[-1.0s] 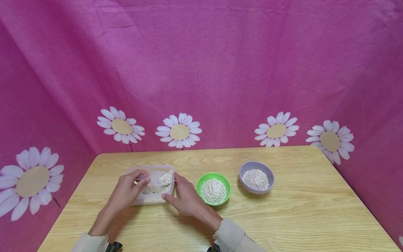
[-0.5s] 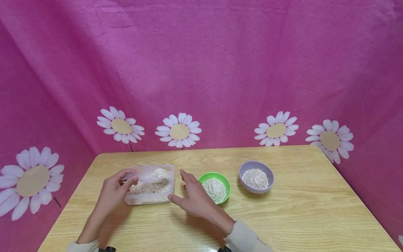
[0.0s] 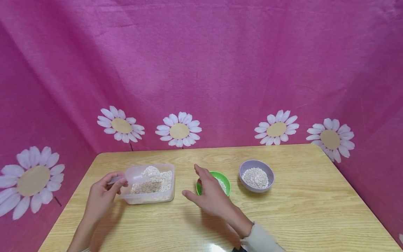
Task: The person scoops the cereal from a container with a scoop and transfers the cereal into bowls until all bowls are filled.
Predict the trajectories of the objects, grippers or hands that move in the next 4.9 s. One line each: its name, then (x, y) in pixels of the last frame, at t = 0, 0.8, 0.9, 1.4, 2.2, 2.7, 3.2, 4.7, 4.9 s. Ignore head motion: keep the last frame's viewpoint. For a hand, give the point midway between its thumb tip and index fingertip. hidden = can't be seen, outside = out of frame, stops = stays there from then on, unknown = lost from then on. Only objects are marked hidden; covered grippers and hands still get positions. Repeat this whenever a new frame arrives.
translucent plastic scoop: (137, 174) (181, 165) (188, 164) (213, 160) (241, 167) (245, 170) (240, 162) (178, 164) (170, 166)
left hand: (132, 174) (177, 164) (182, 164) (208, 159) (236, 163) (240, 164) (237, 156) (174, 163) (165, 166)
right hand: (192, 175) (235, 170) (241, 170) (261, 171) (264, 176) (264, 176) (264, 176) (218, 169) (208, 172)

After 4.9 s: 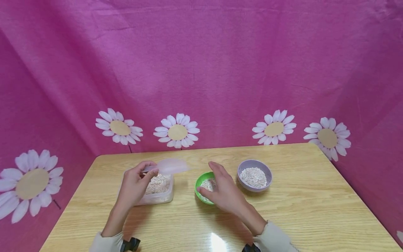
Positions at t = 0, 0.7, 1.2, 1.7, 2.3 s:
translucent plastic scoop: (168, 167) (140, 176) (131, 182) (128, 184) (130, 189)
left hand: (163, 167) (137, 175) (128, 180) (125, 182) (127, 185)
right hand: (206, 172) (182, 177) (172, 181) stops

